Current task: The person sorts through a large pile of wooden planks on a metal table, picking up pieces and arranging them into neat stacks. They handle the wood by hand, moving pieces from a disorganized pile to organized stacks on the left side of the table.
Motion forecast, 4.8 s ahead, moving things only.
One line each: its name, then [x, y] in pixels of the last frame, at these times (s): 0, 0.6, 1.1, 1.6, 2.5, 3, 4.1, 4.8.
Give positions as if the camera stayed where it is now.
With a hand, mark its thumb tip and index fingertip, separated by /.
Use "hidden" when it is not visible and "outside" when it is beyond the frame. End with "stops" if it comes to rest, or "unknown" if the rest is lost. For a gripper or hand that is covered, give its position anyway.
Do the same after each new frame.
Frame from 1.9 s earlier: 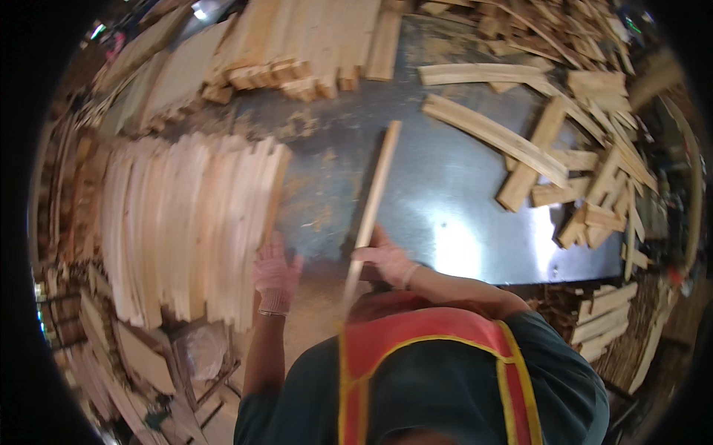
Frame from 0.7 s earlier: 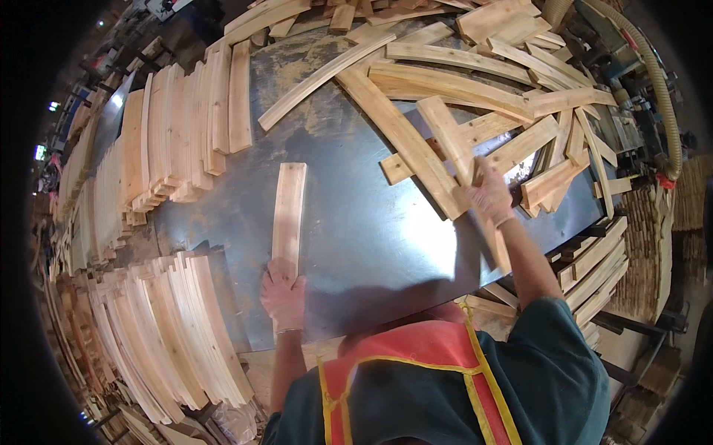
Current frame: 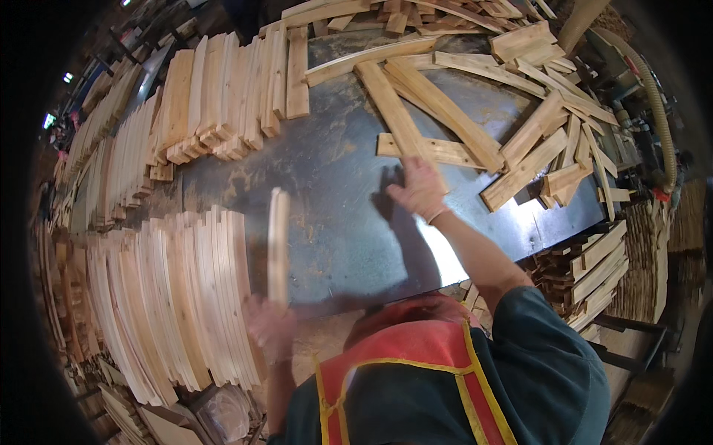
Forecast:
tan wooden plank: [277, 267] [256, 289] [256, 289] hidden hidden hidden hidden hidden
long curved wooden plank: [399, 122] [372, 160] [368, 169] [232, 244] hidden hidden hidden hidden
tan wooden plank: [446, 111] [438, 108] [438, 123] [293, 269] [566, 209] [616, 269] hidden hidden
pale wooden plank: [533, 131] [533, 131] [533, 131] [533, 131] [441, 151] [472, 163] [325, 260] hidden
pale wooden plank: [526, 169] [526, 169] [526, 169] [526, 169] [526, 169] [526, 169] [512, 174] [449, 194]
left hand: [284, 308]/[265, 299] [354, 266]/[321, 243] [340, 257]/[333, 236] [252, 334]/[271, 312] [363, 209]/[343, 170] [403, 186]/[388, 145] [279, 309]/[253, 285] [418, 248]/[402, 214]
right hand: [391, 188]/[402, 164] [437, 142]/[454, 117] [434, 151]/[448, 119] [298, 299]/[305, 263] [522, 234]/[521, 230] [601, 275]/[602, 283] [468, 193]/[469, 190] [551, 175]/[546, 175]

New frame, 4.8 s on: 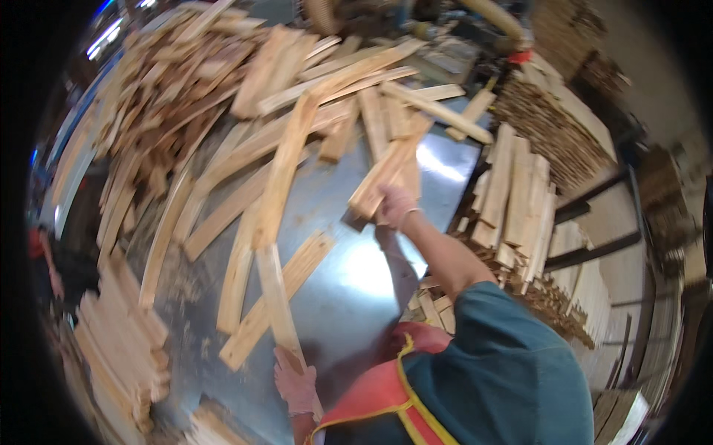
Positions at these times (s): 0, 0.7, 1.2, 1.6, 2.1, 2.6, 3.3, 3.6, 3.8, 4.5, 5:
wooden plank with dark knots: [276, 300] [276, 300] [276, 300] [276, 300] [276, 300] [276, 300] [276, 300] [276, 300] [276, 300] [276, 300] [277, 343]
pale wooden plank: [284, 328] [248, 417] outside [246, 444] hidden hidden hidden hidden hidden hidden hidden
yellowish wooden plank: [239, 267] [239, 267] [239, 267] [239, 267] [219, 292] [245, 432] [248, 386] [255, 402] [250, 421] outside hidden
yellowish wooden plank: [284, 167] [284, 167] [284, 167] [265, 267] [253, 414] outside outside hidden hidden hidden hidden
pale wooden plank: hidden hidden [342, 144] [342, 144] [342, 144] [342, 144] [299, 243] [264, 382] [259, 406] outside hidden
pale wooden plank: hidden hidden hidden hidden hidden hidden [309, 157] [309, 157] [309, 157] [276, 262] [247, 270]
left hand: [314, 368]/[281, 352] [283, 417]/[276, 404] outside [267, 364]/[257, 352] [281, 430]/[267, 430] [287, 427]/[270, 423] [301, 399]/[284, 383] [290, 386]/[282, 386] [283, 411]/[280, 414] [299, 392]/[265, 383] [338, 358]/[316, 349]
right hand: [379, 183]/[377, 185] [322, 432]/[313, 427] [282, 214]/[291, 199] [277, 296]/[266, 285] [251, 280]/[229, 275] [284, 389]/[261, 389] [292, 254]/[295, 221] [307, 409]/[289, 376] [298, 393]/[287, 378] [293, 271]/[288, 263] [278, 262]/[258, 241]

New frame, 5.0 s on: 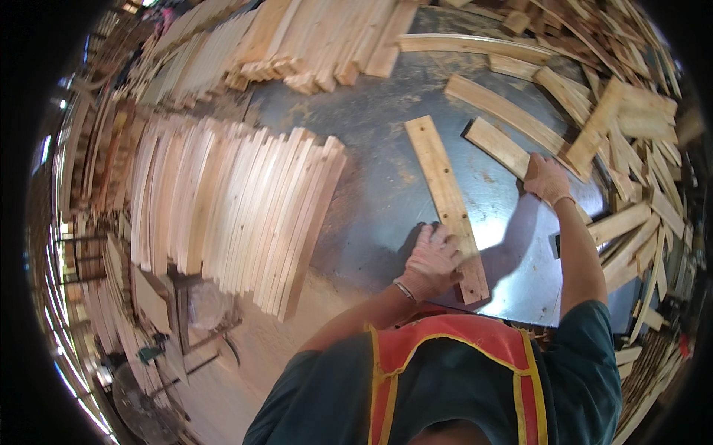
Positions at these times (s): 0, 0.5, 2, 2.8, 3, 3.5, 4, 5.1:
wooden plank with dark knots: [446, 206] [433, 216] [498, 229] [334, 214] [346, 205] hidden hidden hidden
pale wooden plank: [513, 156] [347, 213] [470, 215] [333, 210] hidden hidden hidden hidden
golden wooden plank: [594, 125] [594, 125] [594, 125] [594, 125] [601, 122] [522, 156] [486, 191] hidden
curved wooden plank: hidden hidden [591, 132] [591, 132] [591, 132] [588, 131] [538, 162] [521, 200]
left hand: [458, 277]/[460, 252] [382, 248]/[369, 218] [418, 252]/[416, 217] [325, 245]/[308, 218] [375, 232]/[361, 191] [471, 223]/[462, 180] [447, 233]/[456, 223] [464, 244]/[458, 195]
right hand: [527, 185]/[534, 156] [360, 204]/[378, 176] [466, 250]/[468, 237] [556, 170]/[557, 176] [563, 151]/[563, 154] [610, 153]/[629, 146] [530, 233]/[557, 208] [601, 250]/[619, 258]

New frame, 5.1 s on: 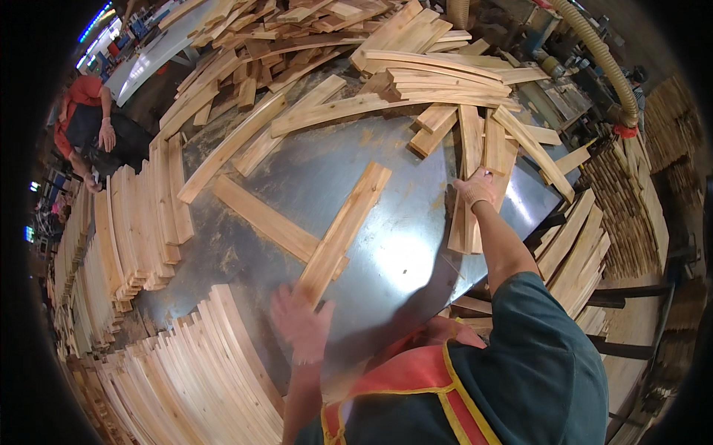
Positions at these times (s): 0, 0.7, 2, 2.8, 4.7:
brownish curved wooden plank: [275, 224] [251, 286] hidden hidden hidden
curved wooden plank: [343, 234] [251, 357] hidden hidden hidden
curved wooden plank: [469, 178] [380, 233] hidden hidden hidden
pale wooden plank: [494, 167] [494, 167] [417, 238] [300, 331] hidden
pale wooden plank: hidden hidden [438, 114] [356, 256] [300, 274]
tan wooden plank: hidden hidden [357, 110] [357, 110] [338, 182]
left hand: [332, 307]/[292, 280] [295, 318]/[261, 304] [368, 300]/[349, 275] [327, 355]/[298, 342] [336, 338]/[310, 330]
right hand: [459, 183]/[483, 169] [375, 254]/[372, 231] [412, 253]/[399, 246] [351, 256]/[348, 239] [376, 142]/[366, 147]

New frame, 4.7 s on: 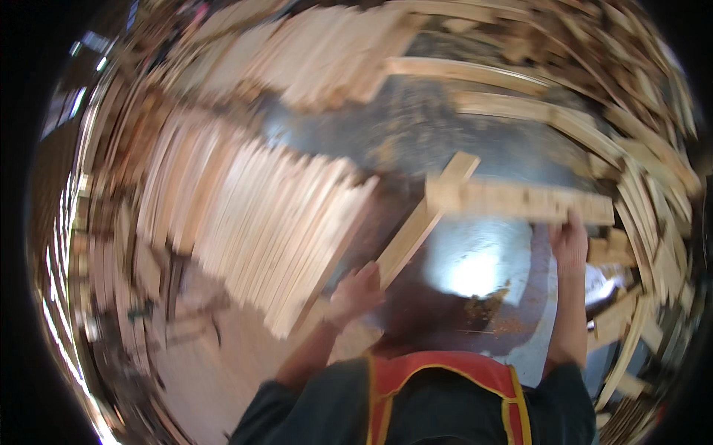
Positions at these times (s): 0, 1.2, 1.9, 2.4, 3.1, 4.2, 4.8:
bundle of curved planks: hidden [328, 266] [308, 202] [315, 268] [326, 264] [373, 244] [324, 257]
left hand: [382, 296]/[372, 267] [290, 269]/[292, 269] [296, 223]/[272, 177] [299, 273]/[295, 239] [321, 287]/[303, 260] [156, 178]/[157, 169] [290, 284]/[291, 259]
right hand: [572, 209]/[561, 202] [384, 239]/[394, 224] [437, 208]/[460, 166] [400, 292]/[406, 271] [349, 173]/[355, 149] [412, 290]/[427, 276] [378, 280]/[409, 281]

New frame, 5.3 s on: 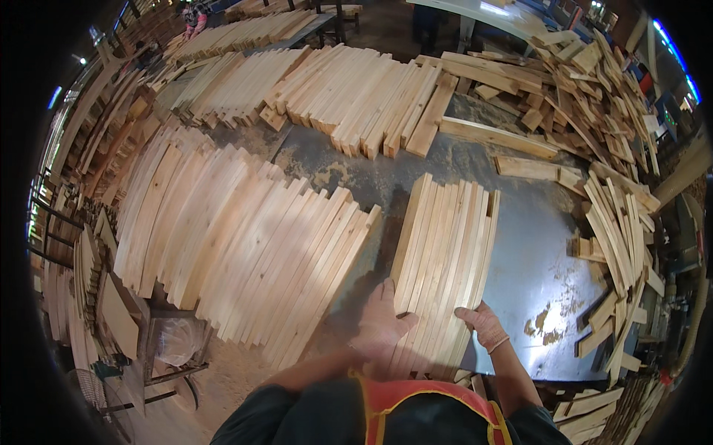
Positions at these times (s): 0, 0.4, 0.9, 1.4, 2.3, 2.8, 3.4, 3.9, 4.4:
bundle of curved planks: [442, 273] [399, 110] [333, 84] [324, 81] [324, 81] hidden hidden hidden hidden
bundle of curved planks: [295, 267] [295, 267] [295, 267] [298, 286] [363, 244] [384, 86] [403, 83] stops
long bowed wooden plank: [498, 137] [498, 137] [498, 137] [498, 137] [498, 137] [498, 137] [506, 159] [477, 233] [637, 94]
left hand: [414, 315]/[383, 278] [381, 127]/[362, 109] [305, 96]/[292, 86] [210, 322]/[205, 324] [331, 309]/[304, 267] [370, 102]/[349, 93] [379, 176]/[382, 143] [454, 285]/[457, 286] [439, 316]/[438, 302]
right hand: [457, 309]/[458, 296] [430, 127]/[434, 128] [356, 110]/[363, 106] [386, 309]/[393, 292] [395, 267]/[396, 257] [417, 100]/[418, 102] [501, 170]/[500, 158] [468, 299]/[454, 293] [629, 134]/[626, 137]

